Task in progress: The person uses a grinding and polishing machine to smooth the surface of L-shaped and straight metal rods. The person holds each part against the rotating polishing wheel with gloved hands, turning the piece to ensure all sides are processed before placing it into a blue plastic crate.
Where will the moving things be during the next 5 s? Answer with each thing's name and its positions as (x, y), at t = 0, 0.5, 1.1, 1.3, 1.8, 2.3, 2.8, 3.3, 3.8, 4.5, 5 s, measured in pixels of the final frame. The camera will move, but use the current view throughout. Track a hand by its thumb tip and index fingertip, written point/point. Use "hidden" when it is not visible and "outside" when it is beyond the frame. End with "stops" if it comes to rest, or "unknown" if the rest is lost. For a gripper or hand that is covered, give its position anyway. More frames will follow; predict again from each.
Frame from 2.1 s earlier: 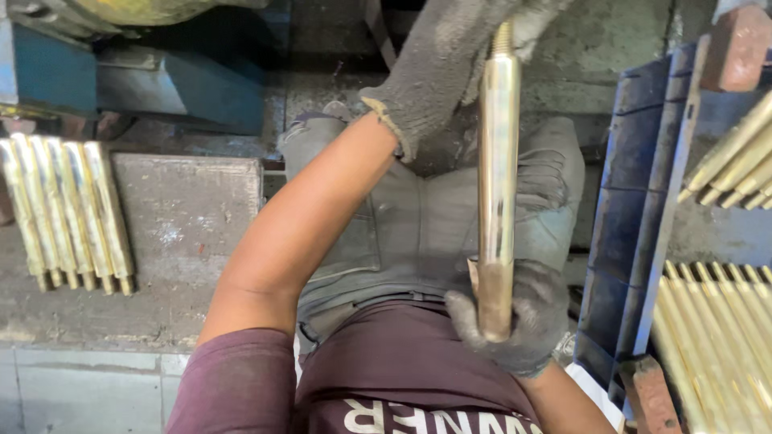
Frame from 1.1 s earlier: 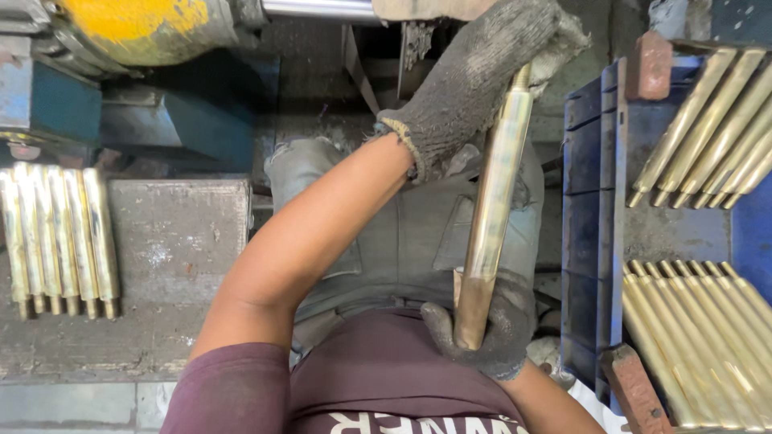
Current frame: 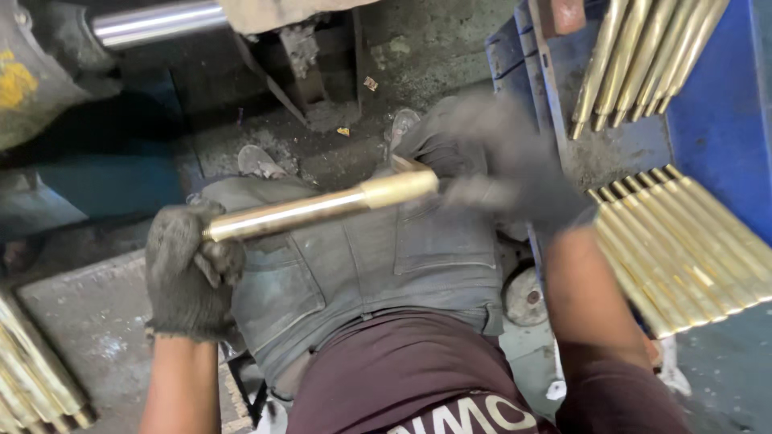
L-shaped brass rod: (323, 207) (290, 171) (275, 158) (275, 154) (271, 153) (289, 145) (283, 160) (293, 132) (296, 122) (297, 124) (287, 124)
reddish polishing compound bar: (566, 14) (539, 35) (325, 147) (313, 141) (311, 136) outside (526, 19) stops
left hand: (180, 222)/(204, 223) (205, 183)/(217, 189) (196, 184)/(199, 195) (196, 180)/(200, 193) (189, 183)/(195, 195) (195, 175)/(200, 186) (168, 191)/(178, 194) (173, 130)/(196, 135) (191, 115)/(209, 115) (195, 122)/(217, 126) (173, 116)/(197, 120)
right hand: (444, 187)/(457, 136) (557, 47)/(547, 15) (334, 152)/(325, 149) (320, 144)/(311, 147) (315, 139)/(303, 135) (518, 18)/outside (435, 102)/(459, 65) (357, 136)/(356, 112) (350, 123)/(352, 107) (345, 124)/(342, 119) (343, 124)/(349, 106)

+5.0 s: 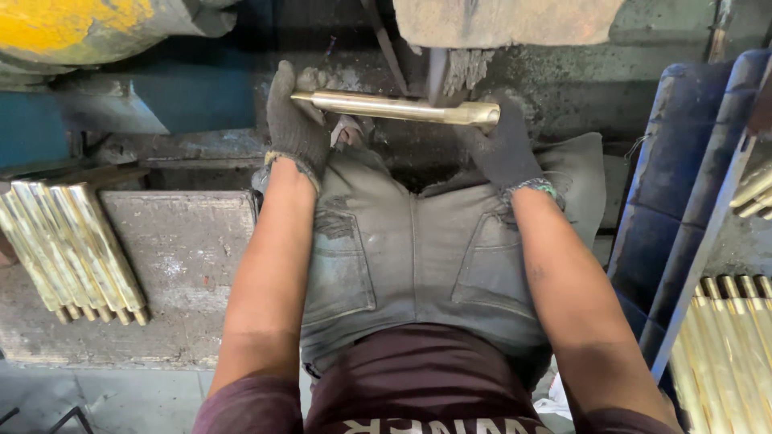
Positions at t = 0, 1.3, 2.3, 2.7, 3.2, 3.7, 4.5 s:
L-shaped brass rod: (398, 108) (386, 109) (378, 109) (374, 116) (361, 128) (362, 111) (357, 119)
left hand: (280, 68)/(303, 79) (266, 71)/(285, 88) (250, 72)/(275, 88) (241, 78)/(266, 104) (218, 87)/(254, 116) (228, 73)/(260, 89) (215, 81)/(245, 104)
right hand: (459, 125)/(474, 106) (444, 131)/(440, 129) (438, 129)/(438, 140) (433, 138)/(432, 134) (423, 152)/(429, 134) (421, 136)/(428, 139) (419, 133)/(433, 127)

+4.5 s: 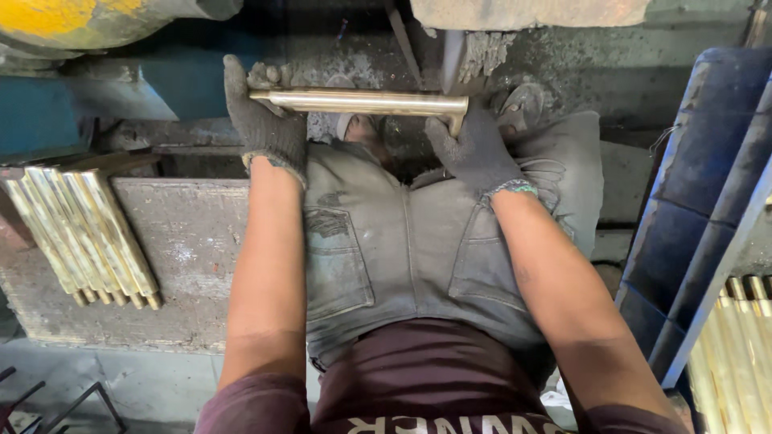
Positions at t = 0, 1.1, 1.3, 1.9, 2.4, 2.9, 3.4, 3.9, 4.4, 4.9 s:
L-shaped brass rod: (364, 102) (369, 109) (378, 163) (359, 153) (377, 126) (404, 121) (381, 142) (400, 127) (395, 138) (397, 148)
left hand: (222, 62)/(252, 86) (203, 87)/(244, 104) (241, 178)/(254, 201) (245, 201)/(253, 193) (282, 146)/(286, 149) (330, 123)/(327, 127) (299, 182)/(294, 165) (332, 141)/(322, 129) (340, 155)/(328, 140) (300, 201)/(287, 174)
right hand: (428, 117)/(443, 111) (444, 141)/(446, 136) (451, 159)/(456, 127) (419, 124)/(413, 121) (422, 111)/(423, 105) (436, 111)/(442, 97) (417, 124)/(423, 130) (425, 116)/(429, 106) (429, 122)/(430, 115) (447, 144)/(447, 123)

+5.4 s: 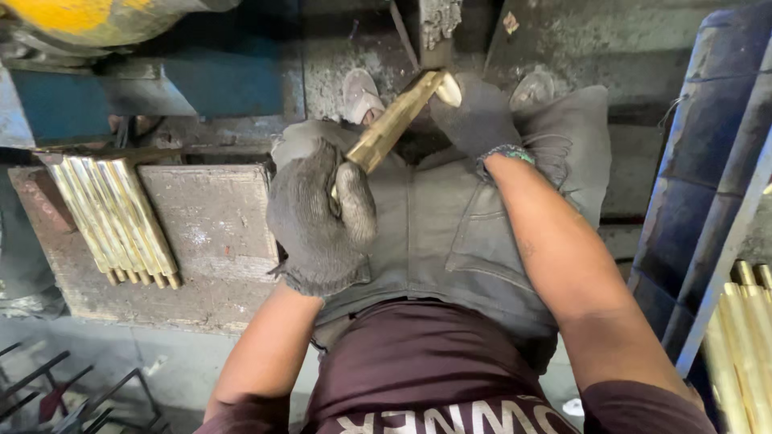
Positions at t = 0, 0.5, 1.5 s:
L-shaped brass rod: (393, 123) (409, 111) (405, 142)
left hand: (349, 161)/(350, 158) (374, 125)/(358, 111) (393, 203)/(385, 187)
right hand: (428, 96)/(447, 79) (439, 104)/(459, 91) (446, 105)/(454, 93)

